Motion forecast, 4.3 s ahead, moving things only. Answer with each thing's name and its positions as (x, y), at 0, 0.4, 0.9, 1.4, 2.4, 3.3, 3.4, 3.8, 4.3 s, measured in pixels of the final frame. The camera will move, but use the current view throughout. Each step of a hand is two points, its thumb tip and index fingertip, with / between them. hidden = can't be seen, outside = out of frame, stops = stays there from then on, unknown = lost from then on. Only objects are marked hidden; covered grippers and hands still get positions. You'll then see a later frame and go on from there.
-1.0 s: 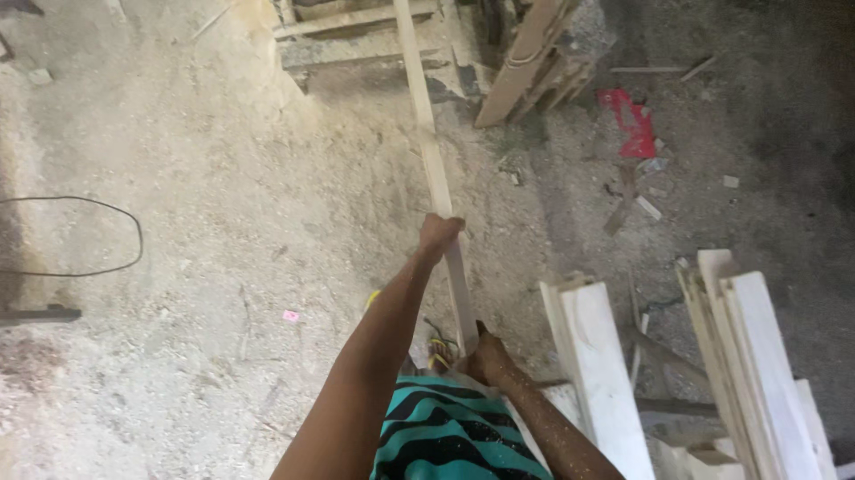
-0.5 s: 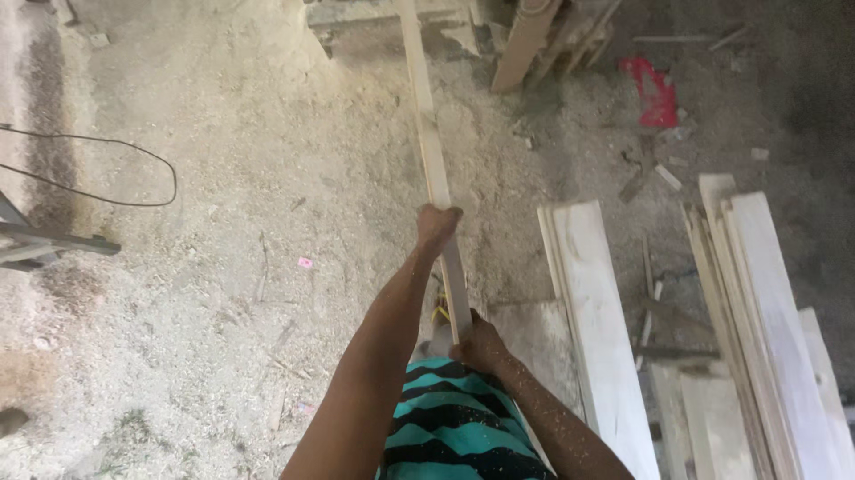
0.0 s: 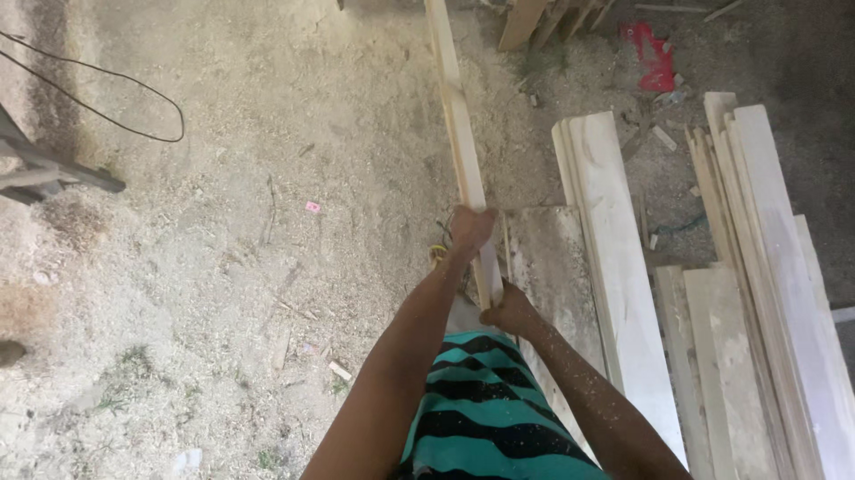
long narrow wooden plank: (461, 139) (467, 128) (467, 136) (462, 123) (466, 125) (464, 104) (463, 105) (452, 107) (449, 108)
left hand: (496, 209)/(469, 215) (500, 201)/(464, 190) (502, 218)/(460, 201) (496, 199)/(458, 196) (497, 212)/(465, 210) (492, 187)/(472, 193) (488, 187)/(470, 193) (478, 185)/(456, 192) (474, 180)/(449, 187)
right hand: (482, 317)/(491, 281) (487, 294)/(492, 275) (485, 308)/(490, 286) (480, 291)/(494, 233) (487, 294)/(503, 240) (487, 271)/(501, 207) (483, 270)/(498, 207) (468, 270)/(481, 206) (463, 267)/(480, 209)

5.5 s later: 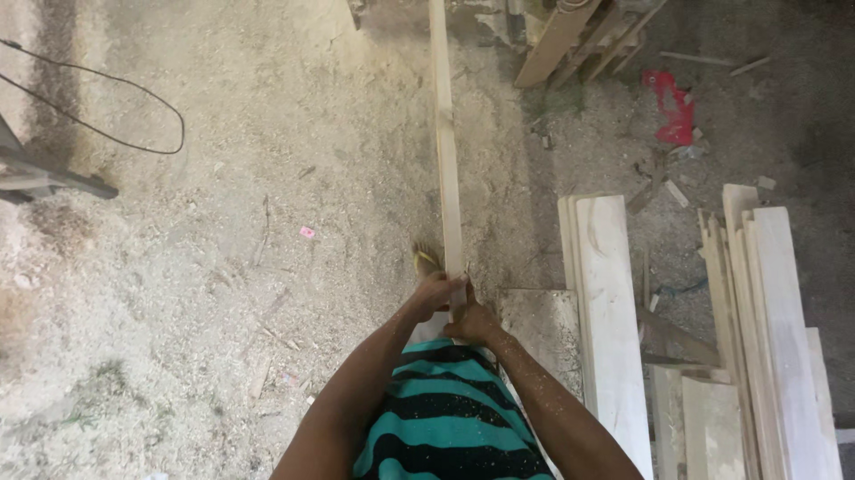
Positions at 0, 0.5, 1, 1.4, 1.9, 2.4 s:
long narrow wooden plank: (448, 160) (448, 151) (447, 144) (446, 136) (443, 131) (441, 120)
left hand: (469, 273)/(464, 280) (467, 269)/(464, 276) (465, 259)/(455, 265) (464, 248)/(455, 257) (460, 241)/(456, 251) (457, 228)/(451, 240)
right hand: (444, 332)/(475, 274) (445, 325)/(475, 268) (444, 315)/(474, 258) (441, 303)/(469, 248) (435, 294)/(467, 241) (429, 284)/(464, 230)

